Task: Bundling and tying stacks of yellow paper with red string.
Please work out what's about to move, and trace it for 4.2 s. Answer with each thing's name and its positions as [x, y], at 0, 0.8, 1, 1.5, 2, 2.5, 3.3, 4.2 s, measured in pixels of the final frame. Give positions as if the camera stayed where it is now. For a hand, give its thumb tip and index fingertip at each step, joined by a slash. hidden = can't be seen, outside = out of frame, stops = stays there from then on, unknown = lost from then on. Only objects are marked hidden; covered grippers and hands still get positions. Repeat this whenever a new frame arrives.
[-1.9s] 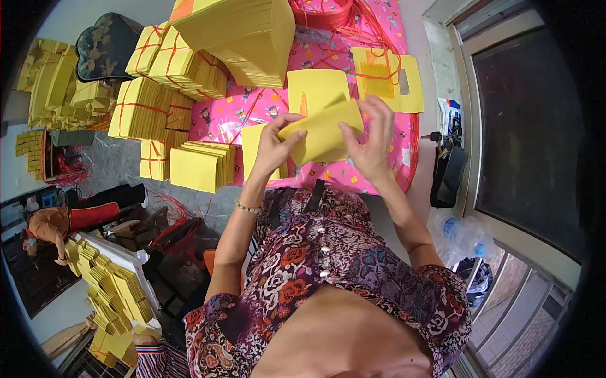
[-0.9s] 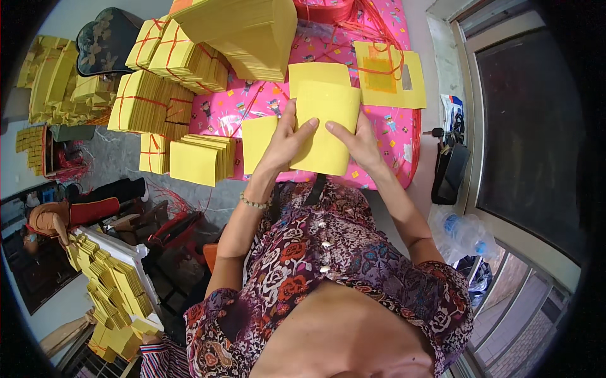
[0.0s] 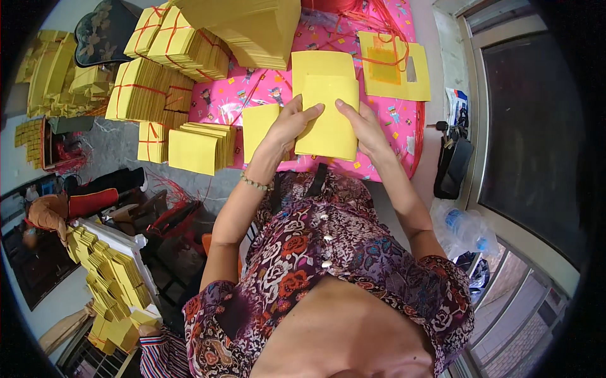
folded batch of yellow paper sheets: [328, 117] [332, 110] [333, 107] [326, 105] [328, 109] [323, 117] [310, 113] [307, 135]
left hand: [322, 105]/[324, 97] [319, 113]/[311, 87] [313, 110]/[311, 96] [311, 109]/[311, 106] [315, 108]/[312, 90] [313, 109]/[309, 91] [299, 108]/[297, 93] [295, 130]/[291, 111]
right hand: [338, 101]/[333, 96] [339, 114]/[338, 98] [342, 105]/[349, 86] [343, 103]/[342, 88] [338, 107]/[342, 87] [328, 115]/[325, 106] [322, 137]/[320, 139] [328, 115]/[322, 115]

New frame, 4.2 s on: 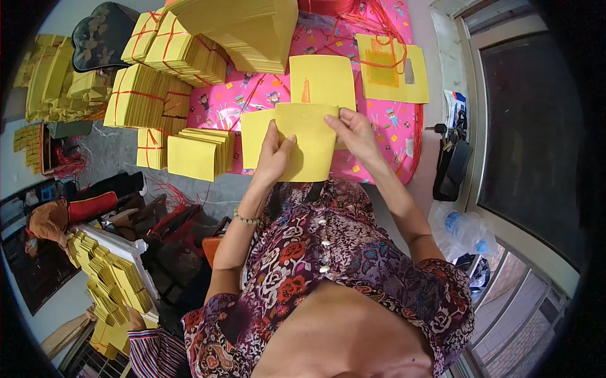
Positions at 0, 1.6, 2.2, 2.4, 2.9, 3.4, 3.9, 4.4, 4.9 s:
folded batch of yellow paper sheets: [306, 142] [254, 143] [263, 138] [262, 138] [255, 137] stops
folded batch of yellow paper sheets: [322, 82] [322, 82] [322, 82] [322, 82] [317, 94] [319, 94] [319, 95] [319, 92] [326, 77]
left hand: [294, 135]/[289, 116] [244, 142]/[242, 129] [256, 136]/[251, 128] [255, 135]/[246, 128] [255, 130]/[242, 119] [300, 127]/[295, 117] [299, 127]/[294, 117] [299, 125]/[294, 106] [301, 96]/[303, 93]
right hand: [326, 120]/[320, 120] [327, 135]/[328, 116] [324, 137]/[322, 126] [325, 135]/[325, 129] [325, 132]/[326, 129] [325, 130]/[326, 128] [325, 129]/[326, 128] [326, 124]/[329, 123] [344, 110]/[355, 98]

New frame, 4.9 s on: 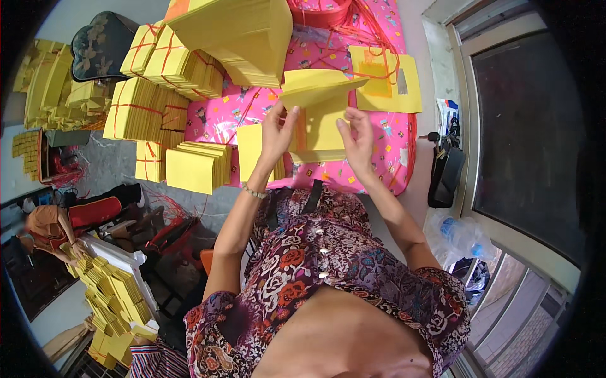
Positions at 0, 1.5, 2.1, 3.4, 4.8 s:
folded batch of yellow paper sheets: [320, 93] [319, 130] [319, 132] [322, 141] [274, 152]
left hand: [297, 110]/[298, 107] [308, 122]/[305, 107] [309, 122]/[309, 110] [309, 138]/[305, 121] [264, 144]/[262, 129]
right hand: [339, 123]/[349, 111] [329, 122]/[322, 118] [331, 122]/[322, 121] [331, 141]/[328, 126] [287, 149]/[289, 152]

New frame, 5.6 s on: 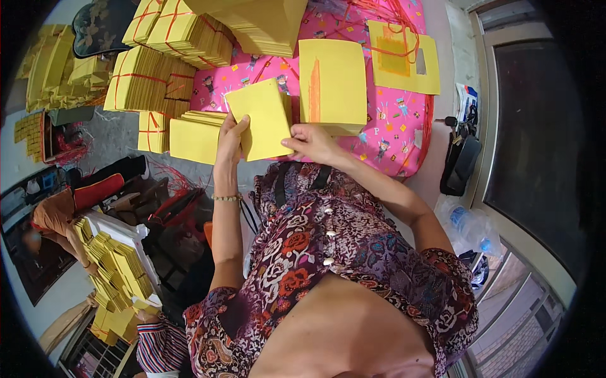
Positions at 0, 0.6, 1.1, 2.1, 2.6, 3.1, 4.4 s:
left hand: [246, 116]/[247, 103] [256, 117]/[256, 107] [260, 115]/[253, 109] [303, 124]/[300, 110] [303, 124]/[302, 111] [304, 119]/[301, 110] [310, 105]/[310, 92]
right hand: [283, 140]/[288, 148] [333, 124]/[330, 105] [332, 124]/[331, 112] [332, 124]/[331, 112] [332, 123]/[331, 112] [333, 122]/[332, 113] [337, 108]/[338, 102]

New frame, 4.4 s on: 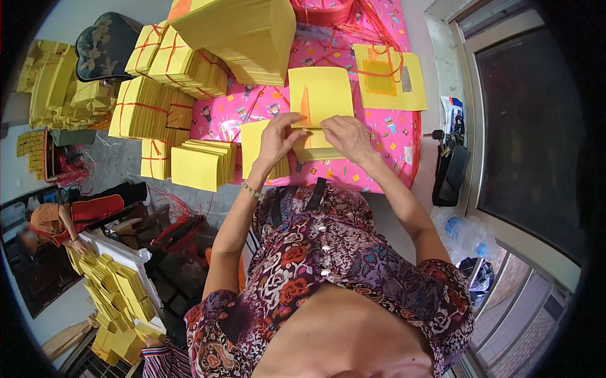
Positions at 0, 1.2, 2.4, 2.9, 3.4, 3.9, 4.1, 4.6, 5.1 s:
folded batch of yellow paper sheets: [320, 104] [331, 117] [319, 131] [322, 132] [318, 137] [306, 152] [292, 152] [268, 164] [252, 167]
left hand: [301, 132]/[301, 120] [306, 124]/[287, 107] [309, 123]/[306, 103] [312, 125]/[308, 109] [306, 129]/[302, 113] [294, 139]/[291, 122] [282, 140]/[281, 126] [258, 157]/[253, 140] [238, 161]/[233, 148]
right hand: [327, 133]/[327, 127] [333, 129]/[332, 113] [328, 122]/[328, 108] [330, 133]/[333, 110] [337, 117]/[330, 110] [334, 114]/[328, 121] [317, 130]/[311, 135] [285, 164]/[289, 170] [279, 184]/[284, 184]

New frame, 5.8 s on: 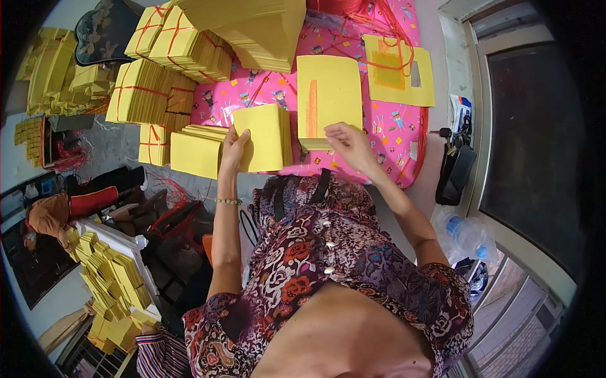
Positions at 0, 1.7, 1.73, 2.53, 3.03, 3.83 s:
folded batch of yellow paper sheets: [259, 138] [271, 134] stops
folded batch of yellow paper sheets: [329, 95] [329, 94] [330, 93] [332, 83] [340, 94] [332, 121]
left hand: [248, 130]/[249, 120] [286, 129]/[282, 113] [285, 129]/[280, 113] [307, 99]/[310, 96] [322, 123]/[318, 114] [324, 117]/[318, 90]
right hand: [328, 139]/[327, 131] [330, 135]/[331, 131] [330, 134]/[331, 131] [338, 113]/[352, 93] [337, 116]/[337, 96] [340, 115]/[343, 97]

